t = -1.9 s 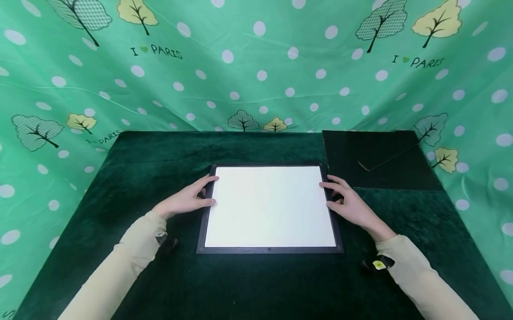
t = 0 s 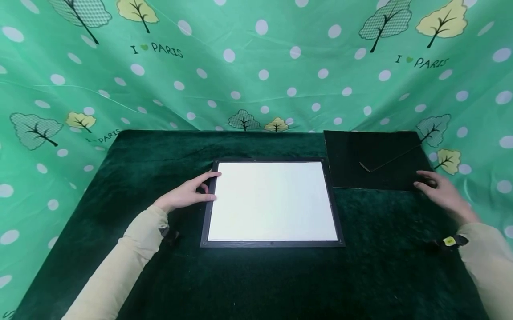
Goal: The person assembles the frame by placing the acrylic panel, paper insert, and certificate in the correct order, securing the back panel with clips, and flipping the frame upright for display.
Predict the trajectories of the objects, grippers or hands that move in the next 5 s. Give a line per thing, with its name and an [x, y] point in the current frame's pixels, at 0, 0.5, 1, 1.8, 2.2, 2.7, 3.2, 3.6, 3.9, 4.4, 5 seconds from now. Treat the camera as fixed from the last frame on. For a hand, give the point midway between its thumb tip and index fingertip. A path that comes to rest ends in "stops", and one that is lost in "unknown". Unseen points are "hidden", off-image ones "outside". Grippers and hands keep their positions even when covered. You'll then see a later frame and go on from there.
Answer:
black back panel with stand: [380, 160] [382, 160] [384, 159] [401, 149] hidden hidden hidden [352, 204] [331, 209] [315, 230] [309, 227]
left hand: [214, 185] [214, 185] [213, 185] [213, 185] [213, 185] [214, 183] [228, 168] [252, 162] [279, 142] [292, 152] [273, 164]

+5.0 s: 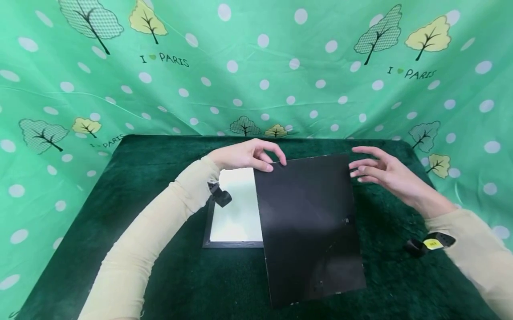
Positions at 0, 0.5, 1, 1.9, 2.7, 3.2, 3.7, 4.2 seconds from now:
black back panel with stand: [309, 225] [294, 189] [294, 178] [307, 185] [300, 199] [287, 202] [281, 202] [279, 204]
left hand: [275, 167] [240, 147] [233, 151] [239, 169] [236, 186] [226, 193] [220, 196] [209, 190]
right hand: [356, 158] [378, 179] [347, 198] [372, 178] [354, 192] [340, 194] [332, 196] [329, 197]

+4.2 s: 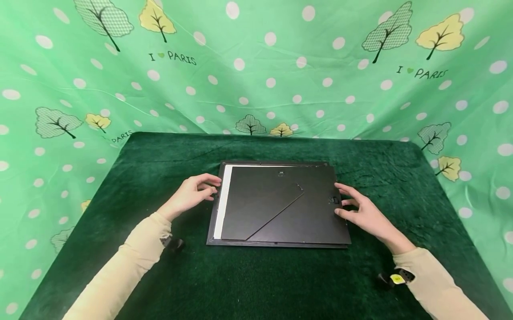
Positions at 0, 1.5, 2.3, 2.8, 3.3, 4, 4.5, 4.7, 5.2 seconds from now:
black picture frame with white insert: [220, 212] [220, 212] [276, 199] [282, 195] stops
left hand: [214, 187] [221, 191] [223, 187] [229, 183] [230, 177] stops
right hand: [334, 197] [327, 202] [335, 199] [338, 187] [340, 177] [336, 169] [333, 168] stops

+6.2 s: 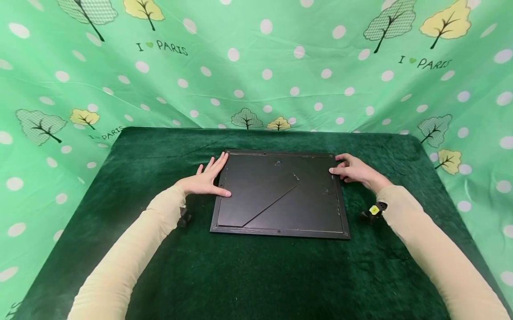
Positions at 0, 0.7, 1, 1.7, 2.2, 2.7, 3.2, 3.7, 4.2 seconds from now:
right hand: [331, 163] [338, 179] [338, 179] [335, 179] [334, 179] [334, 180] [334, 180] [334, 180] [313, 183]

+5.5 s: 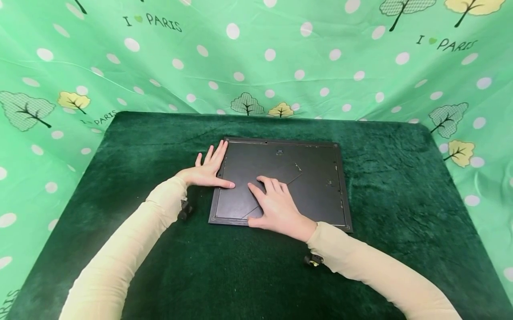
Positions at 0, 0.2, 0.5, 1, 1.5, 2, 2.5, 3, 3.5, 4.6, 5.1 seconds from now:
right hand: [245, 202] [245, 203] [243, 201] [241, 199] [242, 197] [239, 198] [238, 197] [242, 191] [291, 178] [337, 177] [337, 178]

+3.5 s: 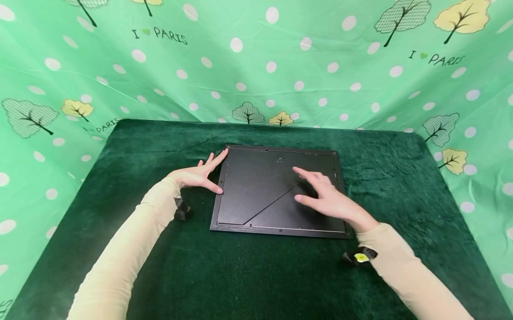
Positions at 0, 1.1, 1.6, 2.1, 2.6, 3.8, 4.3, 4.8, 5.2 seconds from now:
right hand: [293, 183] [337, 183] stops

